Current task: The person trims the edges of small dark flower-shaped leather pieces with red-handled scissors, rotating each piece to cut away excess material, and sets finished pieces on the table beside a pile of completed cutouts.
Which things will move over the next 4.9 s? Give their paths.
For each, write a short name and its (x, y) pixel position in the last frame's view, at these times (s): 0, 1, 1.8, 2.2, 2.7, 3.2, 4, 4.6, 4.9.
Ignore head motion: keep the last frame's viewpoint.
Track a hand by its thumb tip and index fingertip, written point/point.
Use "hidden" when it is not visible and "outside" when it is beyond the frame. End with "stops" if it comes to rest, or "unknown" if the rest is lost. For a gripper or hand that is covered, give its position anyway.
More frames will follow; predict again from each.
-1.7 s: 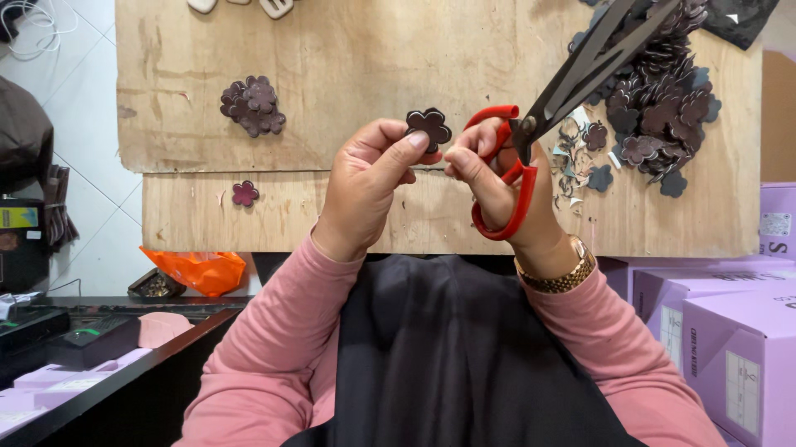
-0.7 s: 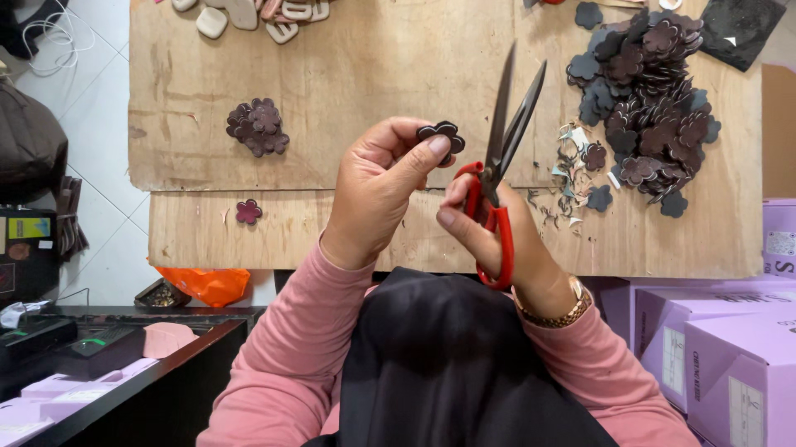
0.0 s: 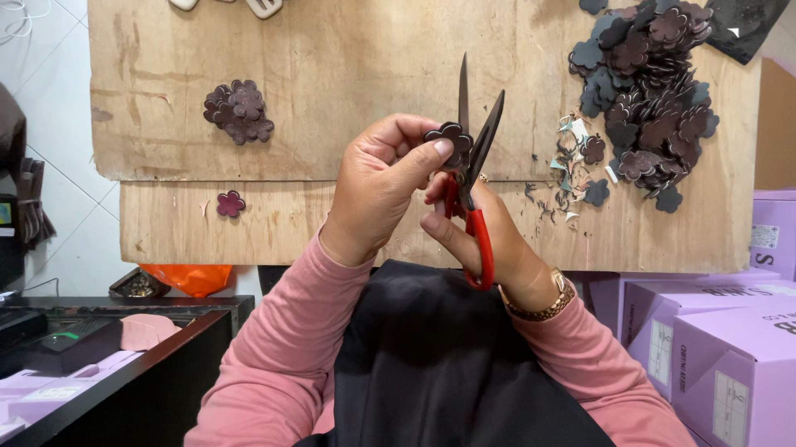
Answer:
dark leather flower piece: (450, 144) (438, 132) (437, 142) (447, 141) (443, 143) stops
left hand: (442, 144)/(443, 134) (432, 133)/(441, 110) (435, 148)/(412, 86) (433, 150)/(429, 140) (438, 158)/(435, 129) stops
right hand: (423, 223)/(431, 196) (429, 218)/(432, 193) (434, 227)/(427, 187) (438, 227)/(427, 200) (435, 231)/(427, 204) (437, 220)/(431, 210) (445, 216)/(440, 221) (449, 226)/(433, 214) (452, 222)/(437, 218)

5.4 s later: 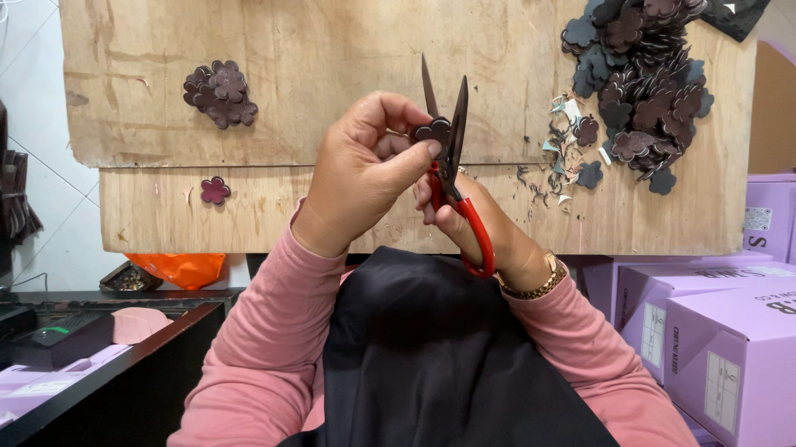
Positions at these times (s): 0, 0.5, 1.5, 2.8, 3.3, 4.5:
red-handled scissors: (446, 176) (454, 181) (453, 183) (458, 179) (545, 148) (449, 177)
dark leather flower piece: (433, 135) (446, 149) (447, 156) (454, 154) (455, 163) (418, 129)
left hand: (433, 145)/(422, 121) (439, 153)/(428, 147) (444, 156)/(440, 153) (447, 146)/(443, 140) (449, 166)/(444, 126) (414, 139)/(405, 89)
right hand: (444, 215)/(422, 200) (456, 220)/(421, 199) (453, 220)/(422, 203) (448, 203)/(434, 202) (473, 173)/(487, 162) (420, 225)/(421, 179)

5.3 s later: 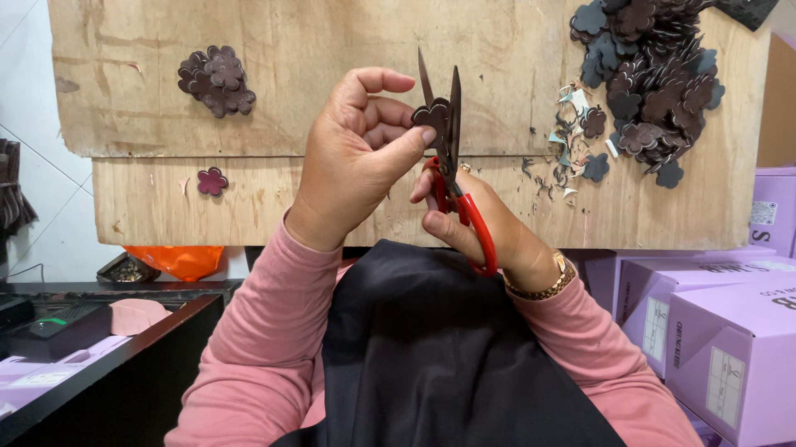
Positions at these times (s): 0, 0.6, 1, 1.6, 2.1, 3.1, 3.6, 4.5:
left hand: (425, 132)/(406, 84) (420, 126)/(400, 91) (425, 134)/(407, 102) (416, 127)/(404, 120) (436, 129)/(413, 120) (442, 127)/(419, 125) (439, 124)/(415, 118) (432, 121)/(425, 109)
right hand: (425, 222)/(417, 195) (426, 224)/(416, 200) (432, 218)/(416, 188) (422, 214)/(416, 181) (419, 211)/(418, 181) (452, 190)/(423, 184) (452, 192)/(429, 187) (445, 196)/(434, 198)

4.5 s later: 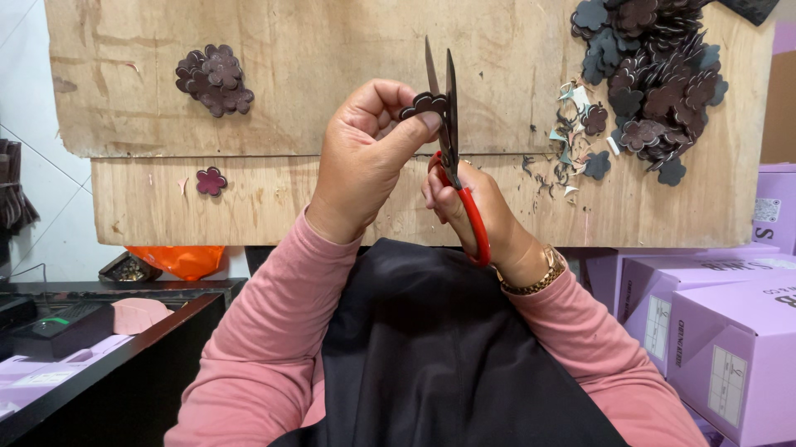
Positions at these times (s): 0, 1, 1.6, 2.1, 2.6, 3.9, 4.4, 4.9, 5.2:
dark leather flower piece: (425, 113) (433, 108) (432, 111) (428, 115) (432, 98) (439, 109) (439, 107) (445, 110) (448, 108)
left hand: (430, 118)/(422, 105) (429, 122)/(408, 93) (427, 124)/(406, 90) (420, 125)/(399, 88) (429, 117)/(431, 125) (432, 122)/(429, 130) (430, 123)/(422, 132) (437, 125)/(430, 136) (441, 126)/(438, 135)
right hand: (444, 193)/(434, 195) (453, 203)/(422, 182) (453, 204)/(433, 194) (448, 206)/(436, 200) (451, 193)/(437, 197) (454, 198)/(432, 189) stops

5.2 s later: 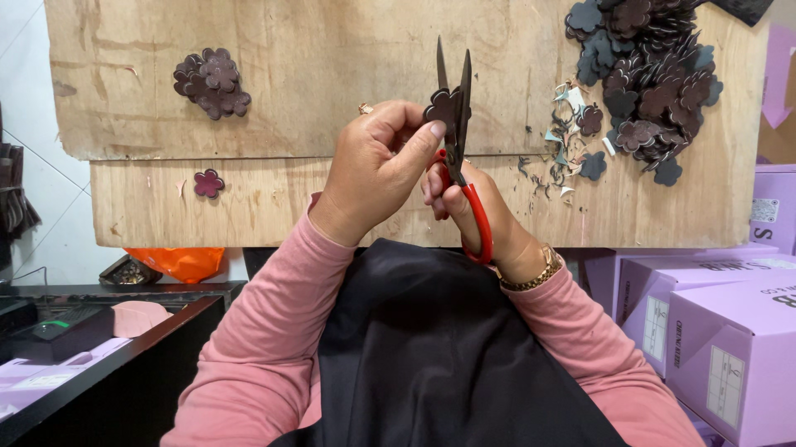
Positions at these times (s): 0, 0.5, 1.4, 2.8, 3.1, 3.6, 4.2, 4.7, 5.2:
red-handled scissors: (454, 160) (441, 169) (443, 183) (447, 187) (446, 189) (448, 189) (444, 185) (448, 177) (542, 129)
dark leather flower piece: (445, 110) (425, 93) (427, 133) (424, 137) (426, 145) (428, 146) (427, 142) (434, 132) (441, 113)
left hand: (438, 128)/(436, 137) (417, 113)/(422, 121) (417, 147)/(407, 163) (411, 150)/(410, 163) (415, 159)/(405, 171) (415, 159)/(405, 169) (413, 153)/(404, 164) (419, 146)/(422, 150) (428, 135)/(431, 130)
right hand: (453, 192)/(433, 192) (443, 204)/(417, 192) (455, 230)/(419, 207) (455, 233)/(437, 223) (453, 233)/(439, 228) (458, 231)/(448, 231) (456, 229)/(445, 225) (452, 220)/(438, 213) (462, 153)/(476, 141)

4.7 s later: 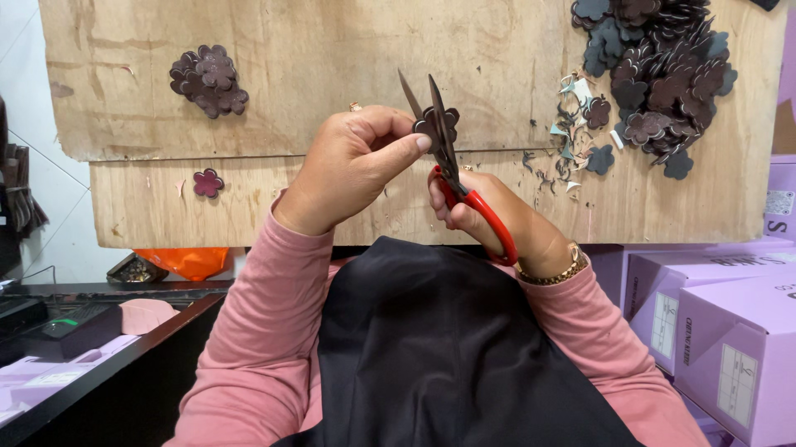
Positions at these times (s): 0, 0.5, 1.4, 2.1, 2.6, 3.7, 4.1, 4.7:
red-handled scissors: (450, 173) (548, 122) (552, 85) (543, 97) (529, 125) (528, 129) (527, 114) (519, 128)
dark leather flower piece: (437, 127) (444, 107) (437, 113) (433, 114) (442, 125) (439, 112) (426, 89) (448, 117)
left hand: (421, 141)/(424, 145) (430, 130)/(433, 125) (431, 122)/(443, 114) (429, 123)/(440, 118) (433, 138)/(432, 112) (426, 121)/(429, 116) (410, 106)/(413, 84) (422, 121)/(429, 111)
right hand: (455, 217)/(440, 209) (465, 147)/(480, 136) (465, 127)/(490, 113) (468, 131)/(489, 121) (455, 157)/(475, 144) (456, 160)/(484, 143) (464, 146)/(482, 132) (452, 158)/(467, 146)

